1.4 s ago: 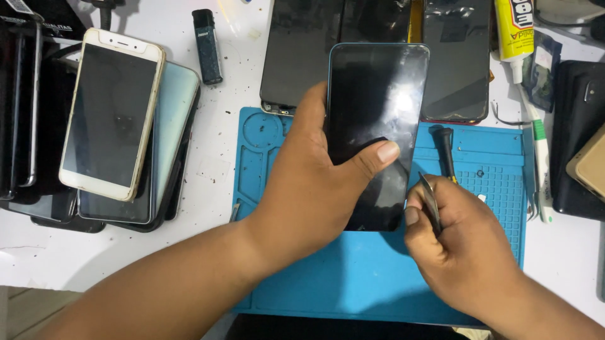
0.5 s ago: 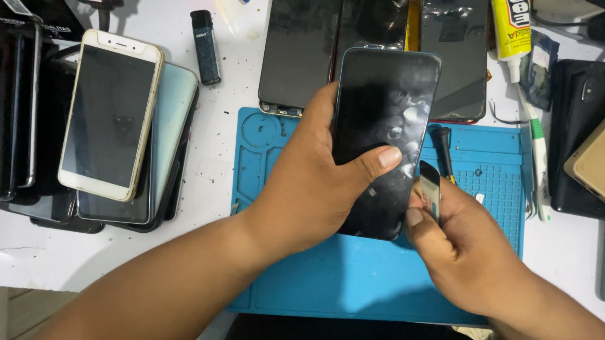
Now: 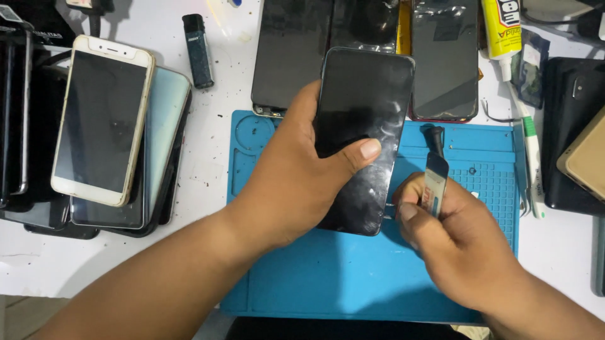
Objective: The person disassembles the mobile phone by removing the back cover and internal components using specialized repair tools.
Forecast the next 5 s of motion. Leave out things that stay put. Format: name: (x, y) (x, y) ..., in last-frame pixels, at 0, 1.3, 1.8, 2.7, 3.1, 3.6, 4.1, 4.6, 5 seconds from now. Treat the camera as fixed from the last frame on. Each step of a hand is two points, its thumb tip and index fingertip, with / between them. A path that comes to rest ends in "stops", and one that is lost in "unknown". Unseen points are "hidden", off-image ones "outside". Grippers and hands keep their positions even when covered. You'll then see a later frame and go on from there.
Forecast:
blue-framed smartphone: (359, 140) (350, 130) (348, 135) (348, 135) (348, 136) (353, 140) (333, 126) (335, 131) (346, 141)
flat metal Yaxun pry tool: (434, 186) (502, 180) (497, 102) (491, 125) (493, 122) (436, 193) (438, 187) (418, 191) (473, 188)
SIM card tray: (389, 211) (386, 195) (383, 201) (384, 200) (385, 201) (393, 203) stops
black and yellow screwdriver: (436, 146) (436, 146) (436, 146) (436, 146) (436, 146) (436, 146) (423, 159) (427, 165) (420, 162)
left hand: (377, 141)/(355, 85) (365, 128)/(345, 83) (361, 136)/(344, 90) (361, 135)/(344, 88) (360, 136)/(344, 89) (369, 139)/(349, 94) (348, 122)/(331, 80) (350, 125)/(336, 85) (370, 139)/(355, 101)
right hand: (406, 207)/(411, 224) (487, 185)/(500, 186) (488, 109)/(486, 116) (483, 136)/(474, 123) (483, 130)/(477, 122) (402, 205)/(403, 212) (414, 199)/(420, 217) (400, 205)/(411, 215) (449, 197)/(410, 204)

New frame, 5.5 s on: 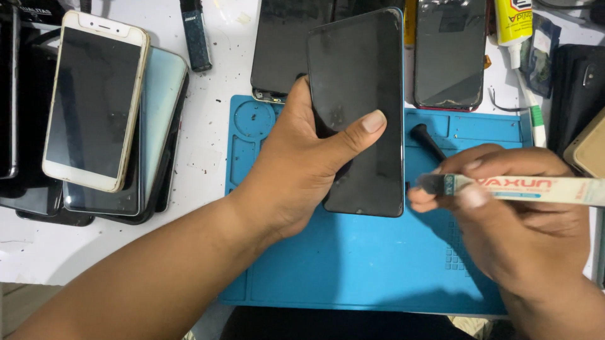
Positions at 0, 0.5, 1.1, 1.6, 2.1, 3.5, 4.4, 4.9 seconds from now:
blue-framed smartphone: (360, 113) (362, 116) (359, 112) (386, 109) (422, 185) (368, 222) (364, 225) (367, 220)
flat metal Yaxun pry tool: (520, 188) (514, 188) (515, 214) (550, 224) hidden (518, 295) (508, 302) (499, 295)
left hand: (376, 116)/(357, 83) (380, 123)/(361, 80) (369, 121)/(344, 66) (383, 152)/(367, 72) (373, 201)/(403, 164) (333, 223)/(383, 219) (324, 224)/(391, 217) (318, 220)/(393, 210)
right hand: (463, 192)/(472, 173) (435, 192)/(448, 180) (438, 188)/(465, 185) (490, 172)/(513, 187) (512, 210)/(521, 198) (479, 292)/(473, 249) (464, 295)/(464, 251) (430, 249)/(443, 222)

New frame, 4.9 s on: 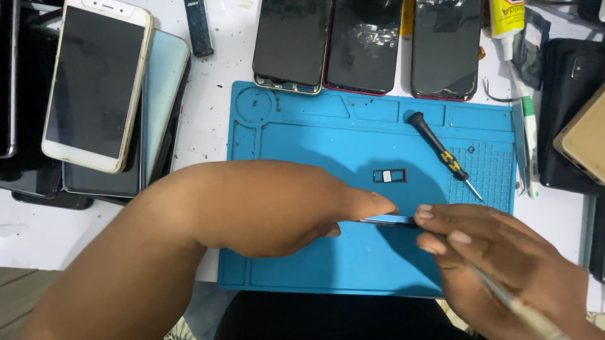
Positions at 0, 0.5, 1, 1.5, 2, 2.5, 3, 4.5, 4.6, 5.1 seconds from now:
blue-framed smartphone: (371, 220) (371, 224) (360, 223) (344, 219) (343, 218) (354, 222) (380, 230) (435, 272) (434, 274) (432, 280)
flat metal Yaxun pry tool: (501, 293) (463, 299) (463, 296) (434, 301) (435, 294) (438, 292) (529, 257) (590, 220) (582, 224) (562, 279)
left hand: (323, 220)/(396, 210) (303, 226)/(354, 243) (324, 238)/(372, 234) (306, 234)/(318, 241) (286, 220)/(332, 247) (320, 232)/(312, 242) (311, 228)/(350, 236) (422, 314)/(492, 256) (431, 325)/(485, 279) (451, 319)/(446, 302)
right hand: (432, 248)/(447, 222) (438, 262)/(426, 230) (403, 266)/(406, 233) (412, 266)/(404, 243) (376, 242)/(393, 233) (414, 312)/(422, 281) (463, 258)/(458, 225) outside/(594, 178) outside/(578, 199) (505, 285)/(521, 266)

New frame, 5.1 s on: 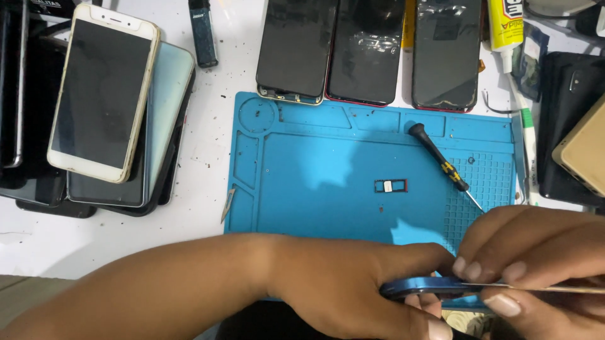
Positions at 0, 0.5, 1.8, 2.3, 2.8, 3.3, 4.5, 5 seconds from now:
blue-framed smartphone: (425, 288) (423, 287) (392, 281) (392, 239) (366, 150) (435, 164) (374, 252) (369, 250)
flat metal Yaxun pry tool: (553, 288) (553, 285) (489, 314) (573, 191) (493, 211) (586, 188) (586, 252) (578, 249)
left hand: (443, 328)/(439, 310) (441, 322)/(446, 307) (419, 302)/(420, 308) (421, 200)/(432, 214) (331, 105)/(371, 91) (342, 109)/(366, 151) (389, 214)/(429, 271) (387, 187)/(430, 259)
right hand: (498, 293)/(513, 274) (487, 288)/(506, 273) (431, 304)/(407, 273) (521, 189)/(507, 182) (409, 221)/(467, 239) (495, 181)/(513, 155) (525, 253)/(537, 239) (521, 252)/(533, 236)

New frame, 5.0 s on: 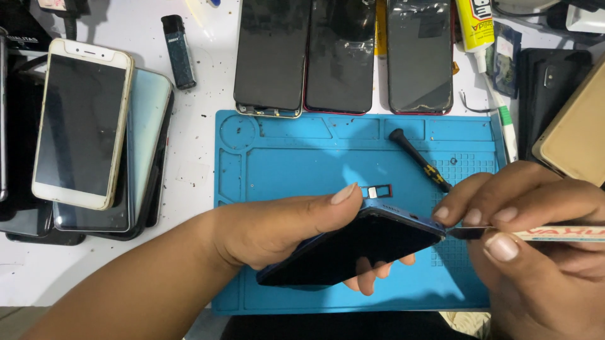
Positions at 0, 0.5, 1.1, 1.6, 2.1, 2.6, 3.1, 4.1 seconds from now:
blue-framed smartphone: (350, 247) (340, 255) (343, 267) (352, 269) (356, 273) (375, 268) (357, 270) (316, 287)
flat metal Yaxun pry tool: (546, 232) (525, 237) (504, 272) (512, 211) (520, 248) (497, 253) (499, 210) (532, 242)
left hand: (359, 185)/(412, 253) (361, 189)/(404, 259) (366, 194)/(401, 268) (356, 197)/(377, 284) (359, 207)/(390, 288) (371, 223)/(384, 295) (396, 301)/(403, 214) (351, 306)/(403, 257)
right hand: (495, 239)/(505, 223) (445, 227)/(461, 226) (433, 236)/(432, 228) (424, 218)/(433, 210) (440, 237)/(465, 224) (412, 247)/(435, 234) (421, 223)/(432, 210) (457, 250)/(478, 235)

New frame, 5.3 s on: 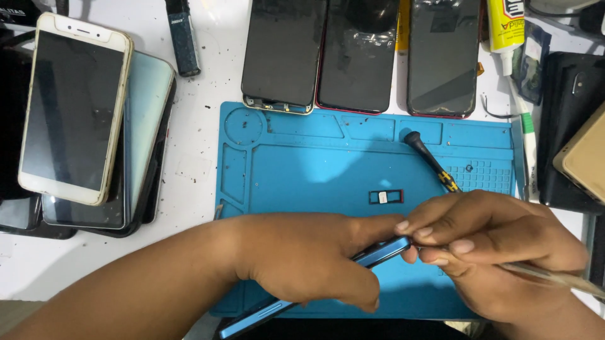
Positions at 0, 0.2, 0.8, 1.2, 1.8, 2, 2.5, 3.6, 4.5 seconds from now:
blue-framed smartphone: (320, 287) (316, 287) (308, 293) (303, 292) (301, 294) (302, 292) (299, 290) (294, 285) (294, 300)
flat metal Yaxun pry tool: (529, 271) (521, 297) (522, 309) (511, 293) (512, 283) (516, 279) (480, 317) (391, 256) (505, 278)
left hand: (376, 301)/(410, 260) (372, 297)/(422, 245) (368, 301)/(403, 269) (367, 300)/(404, 258) (367, 305)/(402, 263) (363, 315)/(411, 262) (361, 310)/(353, 291) (361, 295)/(372, 274) (353, 326)/(372, 299)
right hand: (460, 274)/(454, 248) (454, 267)/(433, 236) (448, 279)/(424, 243) (449, 277)/(423, 252) (450, 287)/(418, 255) (445, 268)/(428, 251) (420, 290)/(400, 264) (398, 285)/(384, 263) (443, 282)/(436, 277)

